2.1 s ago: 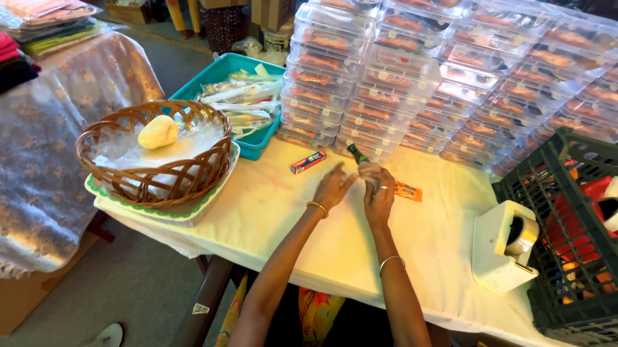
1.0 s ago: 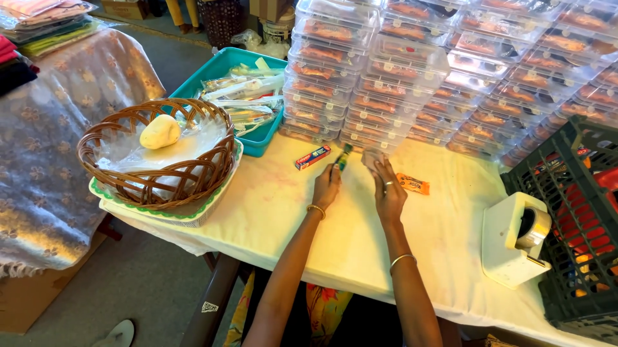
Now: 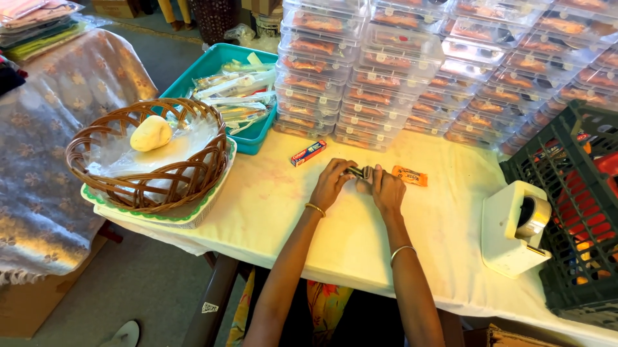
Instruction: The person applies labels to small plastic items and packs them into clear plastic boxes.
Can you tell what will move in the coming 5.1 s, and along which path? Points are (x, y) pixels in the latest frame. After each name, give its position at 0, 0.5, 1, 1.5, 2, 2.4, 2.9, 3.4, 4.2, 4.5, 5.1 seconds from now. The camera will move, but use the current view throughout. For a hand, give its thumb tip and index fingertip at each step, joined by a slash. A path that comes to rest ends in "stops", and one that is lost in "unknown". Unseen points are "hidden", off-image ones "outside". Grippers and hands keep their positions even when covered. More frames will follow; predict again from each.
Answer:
small dark bottle with green cap: (358, 173) (353, 172) (354, 177) (359, 183) (346, 152) (360, 161) (366, 178) (373, 178) (378, 189) (376, 159) (329, 161)
folded brown cloth: (368, 178) (365, 176) (366, 178) (362, 189) (396, 166) (357, 161) (373, 164) (392, 168) (392, 178) (371, 167) (400, 160)
left hand: (354, 176)/(353, 164) (351, 174)/(348, 164) (358, 184)/(355, 172) (345, 181)/(352, 172) (343, 165)/(341, 153) (348, 184)/(350, 157) (362, 194)/(363, 172) (359, 179)/(365, 187) (368, 188)/(371, 197) (351, 171)/(343, 166) (334, 162)/(327, 155)
right hand: (376, 165)/(379, 174) (373, 166)/(376, 174) (373, 167)/(376, 175) (367, 169)/(365, 182) (394, 165)/(388, 159) (356, 170)/(358, 163) (377, 165)/(369, 163) (396, 161)/(382, 161) (404, 169)/(391, 168) (368, 169)/(362, 170) (398, 164)/(405, 159)

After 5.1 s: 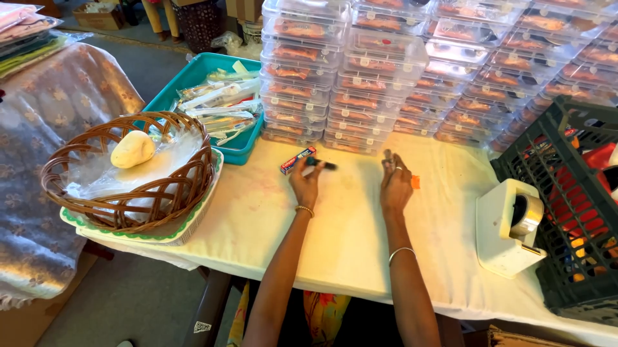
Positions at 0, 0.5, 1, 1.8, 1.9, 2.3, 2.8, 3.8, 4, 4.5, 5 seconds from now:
small dark bottle with green cap: (320, 164) (296, 168) stops
folded brown cloth: (389, 160) (350, 175) (364, 158) (348, 165) (338, 167) (345, 168) (340, 165) (330, 172) (344, 169) (339, 171) (330, 175)
orange sachet: (413, 181) (372, 181) (344, 181) (337, 185) (337, 185) (336, 189) hidden hidden hidden hidden (318, 161)
left hand: (325, 165)/(318, 158) (330, 177)/(328, 165) (349, 188)/(341, 178) (333, 170)/(351, 171) (323, 168)/(341, 163) (327, 168)/(346, 170) (323, 165)/(336, 164) (302, 163)/(327, 158) (325, 172)/(335, 171) (317, 166)/(328, 166) (309, 166)/(323, 162)
right hand: (387, 164)/(394, 159) (356, 180)/(359, 174) (367, 167)/(371, 152) (348, 176)/(352, 155) (337, 183)/(335, 161) (344, 177)/(345, 154) (332, 184)/(333, 161) (321, 192)/(316, 174) (328, 189)/(328, 169) (326, 192)/(325, 172) (323, 194)/(319, 173)

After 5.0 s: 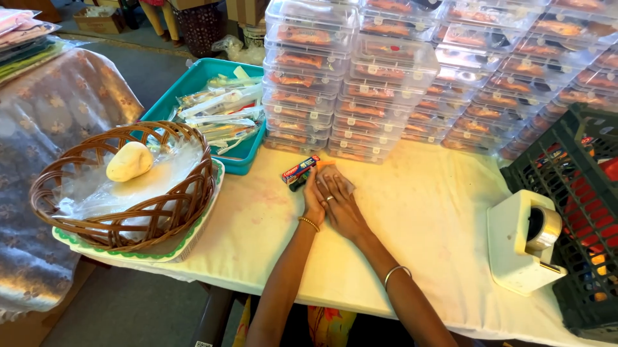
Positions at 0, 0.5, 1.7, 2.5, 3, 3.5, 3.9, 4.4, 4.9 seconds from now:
folded brown cloth: (335, 180) (338, 183) (344, 178) (352, 174) (332, 175) (360, 171) (347, 175) (341, 177) (349, 176)
orange sachet: (324, 168) (328, 168) hidden (344, 201) (342, 193) (339, 185) (340, 176) (340, 164) (337, 168)
left hand: (313, 171)/(328, 167) (310, 168)/(327, 164) (322, 173)/(339, 175) (350, 183)/(356, 184) (327, 178)/(325, 163) (319, 169)/(348, 172) (315, 170)/(338, 169) (310, 170)/(334, 166) (324, 177)/(333, 180)
right hand: (328, 200)/(324, 179) (329, 198)/(327, 177) (337, 191)/(336, 169) (357, 179)/(357, 170) (332, 189)/(329, 172) (348, 176)/(350, 156) (349, 178)/(354, 159) (331, 192)/(328, 172) (337, 189)/(339, 173)

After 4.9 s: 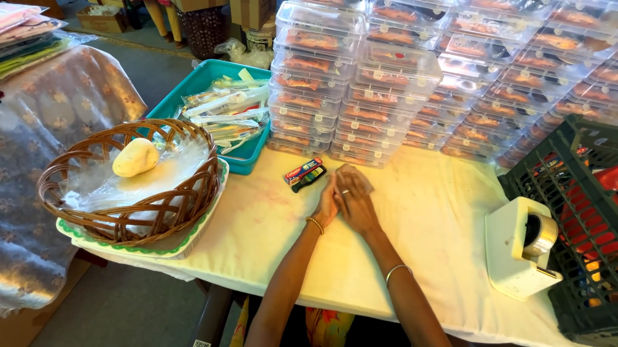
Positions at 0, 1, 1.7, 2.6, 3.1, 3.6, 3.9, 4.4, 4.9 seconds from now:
folded brown cloth: (354, 180) (352, 175) (371, 187) (343, 181) (340, 182) (352, 182) (354, 181) (340, 183) (359, 184)
orange sachet: (342, 172) (336, 180) (349, 203) (336, 182) (329, 171) hidden hidden hidden (336, 200)
left hand: (328, 180)/(337, 184) (326, 171)/(340, 170) (344, 182)/(354, 187) (323, 175)/(331, 174) (321, 175)/(330, 172) (334, 177)/(342, 179) (336, 179)/(343, 188) (313, 173)/(333, 174) (321, 174)/(348, 179)
right hand: (342, 192)/(344, 177) (340, 192)/(341, 172) (351, 189)/(350, 173) (327, 197)/(327, 179) (334, 191)/(337, 171) (339, 193)/(342, 172) (339, 190)/(340, 172) (330, 196)/(328, 179) (345, 185)/(346, 169)

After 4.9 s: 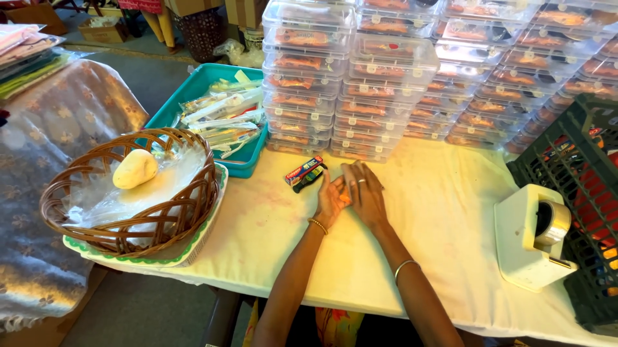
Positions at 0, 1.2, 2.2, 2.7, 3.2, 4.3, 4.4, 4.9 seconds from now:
folded brown cloth: (365, 179) (339, 176) (336, 168) (344, 179) (356, 178) (384, 172) (415, 172) (429, 196)
orange sachet: (343, 196) (332, 161) hidden hidden hidden (332, 188) (323, 183) (306, 197)
left hand: (326, 171)/(354, 174) (310, 168)/(331, 163) (335, 171)/(325, 150) (325, 175)/(346, 165) (333, 183)/(356, 179) (343, 192)/(340, 183) (330, 185)/(325, 177) (247, 162)/(252, 144)
right hand: (351, 181)/(351, 165) (328, 194)/(325, 172) (346, 185)/(340, 170) (341, 189)/(339, 171) (349, 181)/(344, 167) (380, 176)/(381, 161) (400, 176)/(409, 160) (380, 184)/(390, 178)

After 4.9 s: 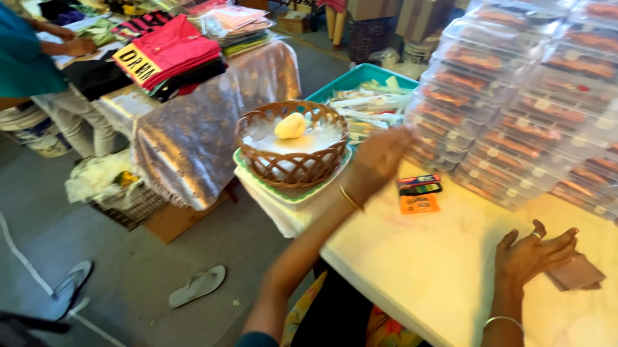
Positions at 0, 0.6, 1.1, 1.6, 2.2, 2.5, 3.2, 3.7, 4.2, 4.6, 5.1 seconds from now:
small clear plastic bag: hidden hidden hidden hidden hidden hidden (307, 93) (417, 199) (446, 226) (445, 230) (451, 225)
pale yellow oval stone: (291, 126) (291, 126) (291, 126) (291, 126) (291, 126) (291, 126) (291, 126) (291, 126) (309, 123) (307, 125) (312, 117)
left hand: (396, 148)/(409, 135) (310, 141)/(314, 136) (308, 132)/(306, 133) (315, 145)/(303, 132) (319, 133)/(307, 125) (317, 124)/(311, 122) (299, 96)/(297, 96) (426, 225)/(440, 222) (307, 130)/(316, 113) (303, 138)/(313, 111) (318, 133)/(307, 110)
right hand: (515, 235)/(533, 233) (506, 228)/(522, 227) (495, 226)/(510, 219) (494, 229)/(509, 221) (495, 230)/(509, 223) (495, 232)/(510, 224) (496, 230)/(511, 223) (433, 223)/(460, 207) (466, 224)/(472, 226) (463, 223)/(473, 229) (468, 223)/(472, 219)

